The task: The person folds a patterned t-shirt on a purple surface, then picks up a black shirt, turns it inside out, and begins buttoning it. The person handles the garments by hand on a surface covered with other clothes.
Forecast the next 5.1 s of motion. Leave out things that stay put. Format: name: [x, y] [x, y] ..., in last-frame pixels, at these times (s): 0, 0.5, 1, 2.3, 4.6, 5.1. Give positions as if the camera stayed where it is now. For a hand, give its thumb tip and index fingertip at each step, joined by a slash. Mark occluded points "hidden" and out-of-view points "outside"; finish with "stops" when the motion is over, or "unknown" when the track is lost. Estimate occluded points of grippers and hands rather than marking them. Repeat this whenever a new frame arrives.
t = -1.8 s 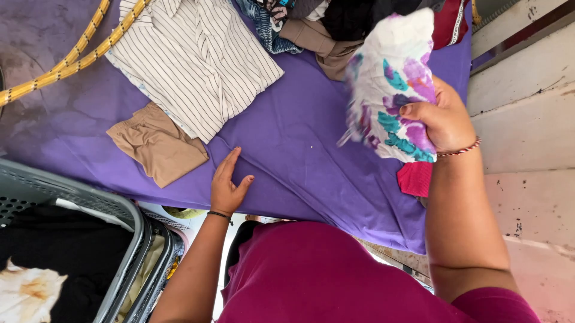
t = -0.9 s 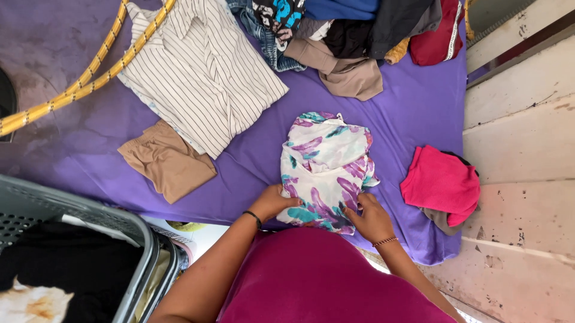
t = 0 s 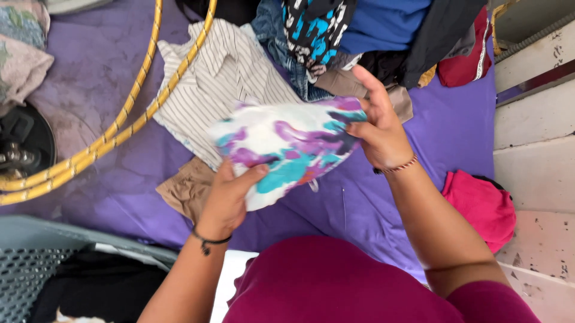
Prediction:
white floral garment with purple and teal print: [287, 145] [242, 109] stops
black garment with colorful lettering: [314, 31] [314, 31] [342, 31] [330, 192] [292, 202] [374, 182]
left hand: [267, 169]/[257, 148] [247, 176]/[209, 164] [264, 185]/[259, 169] [285, 291]/[295, 278] [173, 267]/[167, 233] [492, 163]/[473, 119]
right hand: [349, 129]/[359, 74] [316, 95]/[316, 78] [389, 84]/[393, 99] [366, 202]/[358, 187] [367, 241]/[369, 213] [397, 258]/[400, 235]

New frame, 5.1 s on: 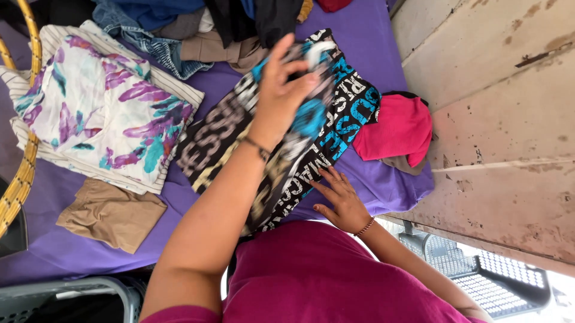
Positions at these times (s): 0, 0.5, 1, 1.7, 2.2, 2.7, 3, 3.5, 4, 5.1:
black garment with colorful lettering: [287, 139] [283, 134] [291, 132] [286, 228] [280, 56] [272, 136] [272, 139] [278, 162] [275, 155] [275, 155]
left hand: [317, 76]/[285, 35] [193, 150]/[182, 130] [190, 146]/[194, 150] [93, 281]/[75, 260] outside [217, 228]/[199, 201] [202, 237]/[186, 212] [200, 259]/[185, 235] [262, 202]/[248, 168] [248, 92]/[243, 68]
right hand: [314, 206]/[310, 183] [293, 220]/[280, 210] [272, 221]/[265, 219] outside/[455, 309] [499, 40]/[546, 11] [336, 213]/[330, 197] [339, 223]/[333, 201] [326, 248]/[327, 224] [282, 176]/[290, 146] [272, 109]/[270, 82]

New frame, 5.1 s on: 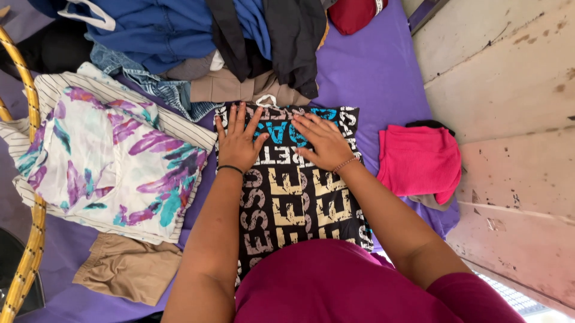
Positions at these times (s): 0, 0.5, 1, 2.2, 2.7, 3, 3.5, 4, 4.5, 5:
black garment with colorful lettering: [292, 179] [292, 179] [292, 179] [309, 215] [293, 180] [294, 162] [283, 154] [283, 154] [283, 159] [346, 122]
left hand: [268, 133]/[261, 108] [257, 198]/[250, 174] [268, 227]/[270, 203] outside [197, 218]/[206, 217] [209, 144]/[211, 157] [286, 144]/[284, 120] [251, 142]/[237, 120] [249, 200]/[233, 177] [248, 227]/[225, 202]
right hand: [294, 151]/[291, 122] [326, 174]/[331, 147] [323, 205]/[323, 181] [428, 274]/[424, 273] [399, 183]/[400, 179] [367, 108]/[364, 115] [283, 149]/[283, 121] [293, 137]/[304, 104] [338, 159]/[363, 137] [397, 125]/[380, 96]

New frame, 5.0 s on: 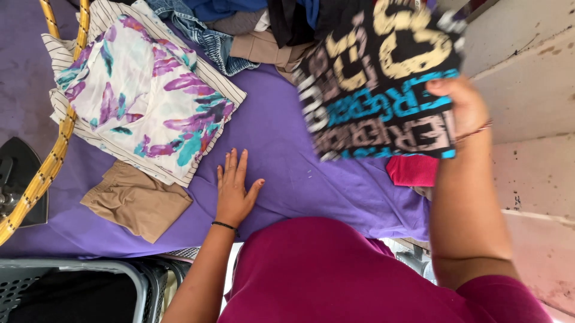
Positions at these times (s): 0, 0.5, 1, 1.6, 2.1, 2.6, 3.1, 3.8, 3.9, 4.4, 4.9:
black garment with colorful lettering: [382, 81] [310, 162] [312, 166] [309, 178] [316, 149] [311, 148] [311, 148] [299, 169] [271, 180] [124, 212] [132, 206]
left hand: [262, 180]/[245, 152] [248, 197]/[247, 161] [255, 199]/[288, 190] [248, 212]/[276, 204] [268, 129]/[274, 130] [320, 137]/[321, 111] [298, 134]/[292, 113] [260, 174]/[250, 158] [221, 181]/[209, 164] [125, 204]/[95, 190] [253, 193]/[251, 167]
right hand: [430, 88]/[417, 65] [313, 241]/[297, 222] [344, 236]/[322, 205] [356, 230]/[342, 211] [359, 138]/[355, 136] [315, 142]/[320, 114] [321, 142]/[336, 116] [329, 161]/[335, 144] [310, 173]/[310, 152] [203, 214]/[198, 185] [292, 121]/[289, 104]

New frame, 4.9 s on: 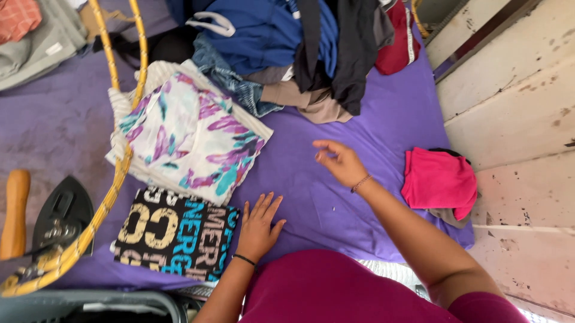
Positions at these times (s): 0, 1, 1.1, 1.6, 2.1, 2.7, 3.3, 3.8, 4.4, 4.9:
black button-up shirt: [353, 52] [277, 72] [268, 106] [291, 156] [313, 170] [363, 173] [371, 211] [407, 263] [358, 213] [348, 227]
left hand: [284, 221]/[282, 198] [278, 209]/[277, 195] [271, 194]/[261, 176] [286, 175]/[281, 169] [359, 250]/[360, 245] [312, 178]/[299, 171] [357, 254]/[351, 236] [318, 279]/[316, 263] [300, 248]/[280, 220] [279, 220]/[271, 202]
right hand: [318, 155]/[315, 142] [343, 195]/[353, 198] [349, 241]/[356, 241] [426, 263]/[419, 260] [371, 229]/[367, 209] [490, 213]/[494, 204] [419, 246]/[417, 250] [567, 279]/[566, 284] [323, 218]/[322, 211] [334, 205]/[326, 198]

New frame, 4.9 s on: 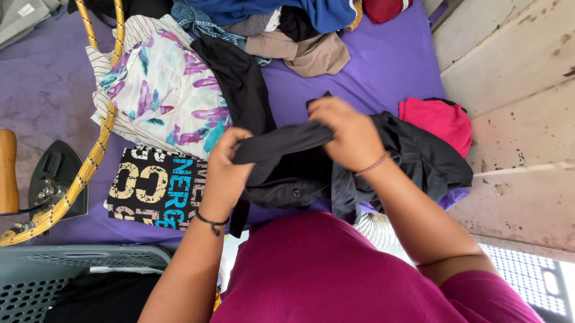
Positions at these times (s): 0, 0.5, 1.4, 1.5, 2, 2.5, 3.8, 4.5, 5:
black button-up shirt: [332, 157] [344, 143] [347, 138] [348, 139] [341, 144] [336, 142] [324, 132] [332, 136] [350, 151]
left hand: [263, 153]/[254, 136] [277, 163]/[275, 143] [282, 155]/[280, 148] [284, 157]/[276, 146] [278, 146]/[277, 137] [260, 124]/[267, 126] [225, 127]/[227, 133] [171, 110]/[175, 122] [273, 136]/[272, 119]
right hand: [317, 136]/[309, 128] [293, 155]/[289, 145] [296, 157]/[295, 146] [300, 154]/[295, 144] [302, 145]/[298, 136] [312, 109]/[308, 110] [357, 72]/[361, 71] [365, 81]/[365, 81] [298, 144]/[299, 118]

